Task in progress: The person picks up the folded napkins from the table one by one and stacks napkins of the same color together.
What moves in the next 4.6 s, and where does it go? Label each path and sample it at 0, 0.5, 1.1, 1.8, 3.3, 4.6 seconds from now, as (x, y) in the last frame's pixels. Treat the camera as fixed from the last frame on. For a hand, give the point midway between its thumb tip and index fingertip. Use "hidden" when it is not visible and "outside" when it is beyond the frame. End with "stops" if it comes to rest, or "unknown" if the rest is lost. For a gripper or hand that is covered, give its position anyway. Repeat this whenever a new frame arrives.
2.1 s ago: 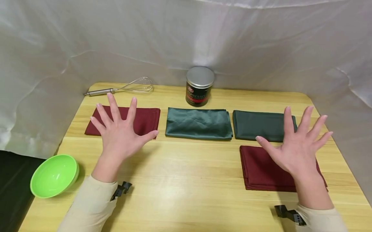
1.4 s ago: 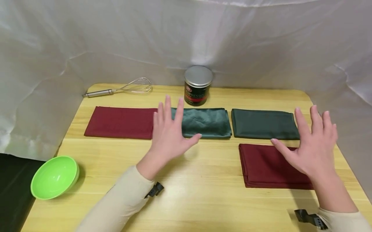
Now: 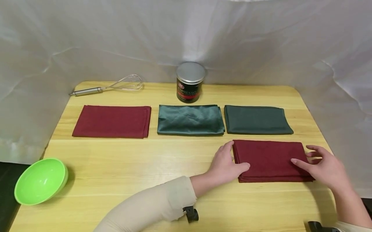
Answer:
folded burgundy napkin: (272, 160) (272, 160) (275, 160) (277, 162) (267, 151) (217, 130)
left hand: (242, 151) (240, 153) (243, 155) (245, 156) (231, 140) (183, 115)
right hand: (302, 153) (302, 154) (298, 154) (302, 154) (301, 149) (250, 134)

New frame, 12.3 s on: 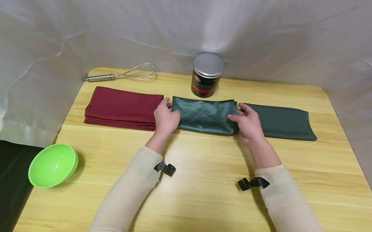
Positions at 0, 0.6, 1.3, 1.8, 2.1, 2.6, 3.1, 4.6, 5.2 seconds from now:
shiny green satin napkin: (205, 116) (204, 117) (204, 118) (203, 118) (204, 118) (204, 119) (204, 120) (222, 117) (245, 119)
left hand: (174, 104) (177, 103) (176, 101) (176, 103) (174, 105) (178, 106) (177, 106) (194, 106) (215, 106)
right hand: (236, 108) (231, 109) (230, 110) (232, 111) (233, 113) (233, 113) (235, 112) (256, 111) (277, 114)

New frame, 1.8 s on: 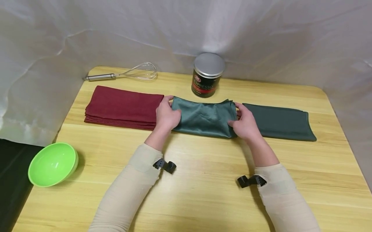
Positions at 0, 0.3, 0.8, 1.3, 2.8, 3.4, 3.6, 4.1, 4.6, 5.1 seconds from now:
shiny green satin napkin: (203, 118) (204, 118) (204, 119) (204, 120) (223, 117) (245, 119) (250, 119) (266, 120) (277, 120) (285, 121)
left hand: (177, 102) (174, 104) (178, 106) (177, 106) (194, 106) (216, 106) (220, 106) (237, 109) (247, 110) (255, 111)
right hand: (232, 111) (233, 113) (234, 113) (235, 112) (256, 111) (277, 114) (283, 115) (296, 116) (307, 115) (315, 116)

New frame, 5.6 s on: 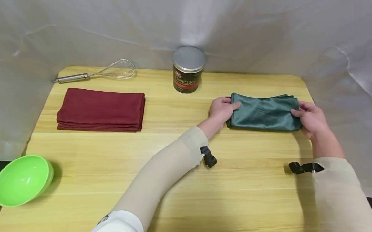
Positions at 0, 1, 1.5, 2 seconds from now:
left hand: (237, 102) (232, 106) (234, 106) (236, 113)

